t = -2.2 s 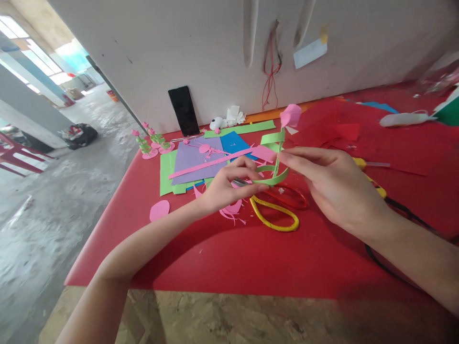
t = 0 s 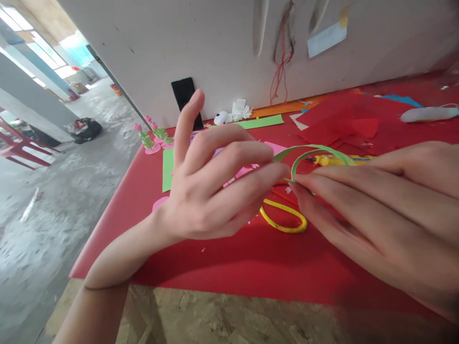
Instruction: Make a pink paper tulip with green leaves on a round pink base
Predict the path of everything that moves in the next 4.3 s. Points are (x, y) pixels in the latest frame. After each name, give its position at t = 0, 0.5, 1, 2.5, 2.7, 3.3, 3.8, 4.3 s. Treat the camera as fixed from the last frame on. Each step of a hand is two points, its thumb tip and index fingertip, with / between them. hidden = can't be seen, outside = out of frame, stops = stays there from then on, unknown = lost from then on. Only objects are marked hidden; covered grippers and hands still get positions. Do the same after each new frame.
pink paper tulip with curled green leaves: (283, 170) (283, 176) (280, 178) (288, 164) (276, 164) (271, 170) (270, 176) (261, 174)
left hand: (266, 182)/(281, 176) (268, 172)/(261, 178) (266, 174)/(253, 191) (272, 191)/(295, 183) (272, 184)/(297, 114) (272, 163)/(265, 172) (271, 164)/(259, 176) (263, 159)/(252, 166)
right hand: (304, 200)/(312, 196) (326, 215)/(293, 215) (327, 209)/(304, 208) (292, 191)/(299, 197) (286, 166)/(284, 174) (272, 176)/(264, 179) (288, 166)/(277, 165) (271, 179)/(265, 173)

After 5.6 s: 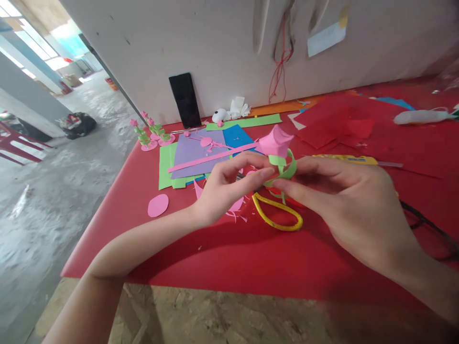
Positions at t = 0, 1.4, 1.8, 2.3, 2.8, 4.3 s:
pink paper tulip with curled green leaves: (280, 167) (279, 161) (271, 150) (271, 157) (268, 156) (268, 151)
left hand: (275, 169)/(271, 176) (288, 182)/(276, 183) (273, 169)/(271, 172) (277, 169)/(273, 174) (279, 163)/(271, 178) (285, 182)/(268, 178)
right hand: (267, 179)/(270, 178) (269, 184)/(269, 180) (264, 182)/(267, 193) (266, 183)/(264, 195) (268, 183)/(269, 200) (266, 186)/(255, 194)

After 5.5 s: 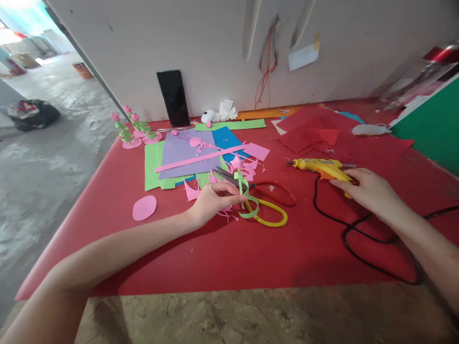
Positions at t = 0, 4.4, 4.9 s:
pink paper tulip with curled green leaves: (242, 186) (253, 188) (252, 187)
left hand: (253, 202)/(240, 202) (252, 205)/(249, 210) (252, 206)/(248, 210)

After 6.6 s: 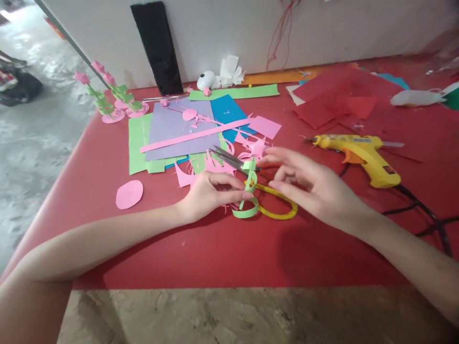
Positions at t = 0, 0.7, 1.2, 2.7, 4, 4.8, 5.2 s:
pink paper tulip with curled green leaves: (251, 177) (248, 174) (256, 170) (255, 171) (259, 182) (264, 187) (268, 188)
left hand: (253, 198)/(245, 200) (256, 196)/(245, 198) (264, 204)/(251, 198) (257, 182)/(241, 182) (259, 196)/(248, 192) (242, 178)/(246, 180) (249, 182)/(245, 179)
right hand: (271, 178)/(259, 152) (280, 155)/(291, 194) (249, 201)/(244, 207) (257, 199)/(257, 212) (252, 200)/(246, 212) (257, 201)/(255, 211) (258, 202)/(254, 210)

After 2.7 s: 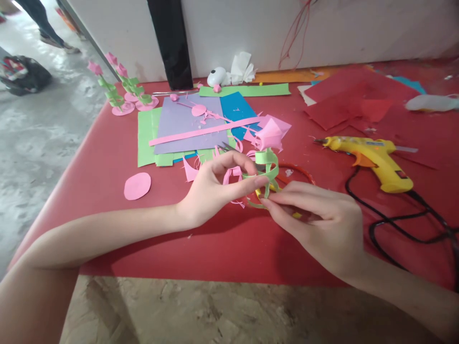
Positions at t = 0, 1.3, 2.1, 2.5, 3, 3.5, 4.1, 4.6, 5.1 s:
pink paper tulip with curled green leaves: (268, 167) (271, 179) (277, 184) (281, 185) (280, 187) (283, 190) (283, 190) (282, 191) (285, 189)
left hand: (270, 178)/(253, 178) (271, 193)/(259, 189) (255, 173)/(258, 176) (263, 178)/(258, 175) (268, 183)/(255, 175) (259, 171)/(253, 170) (262, 178)/(247, 164) (256, 179)/(250, 155) (261, 183)/(259, 162)
right hand: (267, 196)/(267, 208) (263, 197)/(255, 208) (268, 198)/(266, 208) (268, 199)/(264, 207) (271, 201)/(269, 208) stops

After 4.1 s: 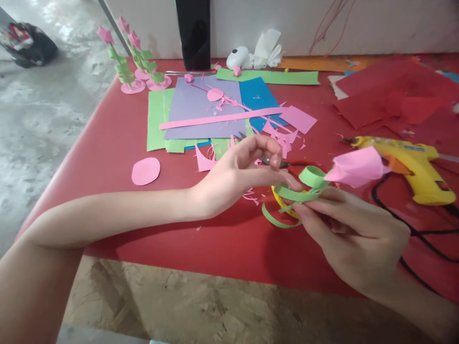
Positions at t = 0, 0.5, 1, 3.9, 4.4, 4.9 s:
pink paper tulip with curled green leaves: (313, 191) (312, 192) (317, 189) (316, 175) (330, 167) (345, 159)
left hand: (294, 175)/(276, 157) (287, 175)/(281, 147) (292, 180)/(291, 156) (318, 194)/(298, 183) (285, 156)/(300, 165) (304, 178)/(295, 161)
right hand: (294, 201)/(292, 210) (292, 204)/(293, 211) (295, 203)/(292, 210) (301, 193)/(301, 199) unknown

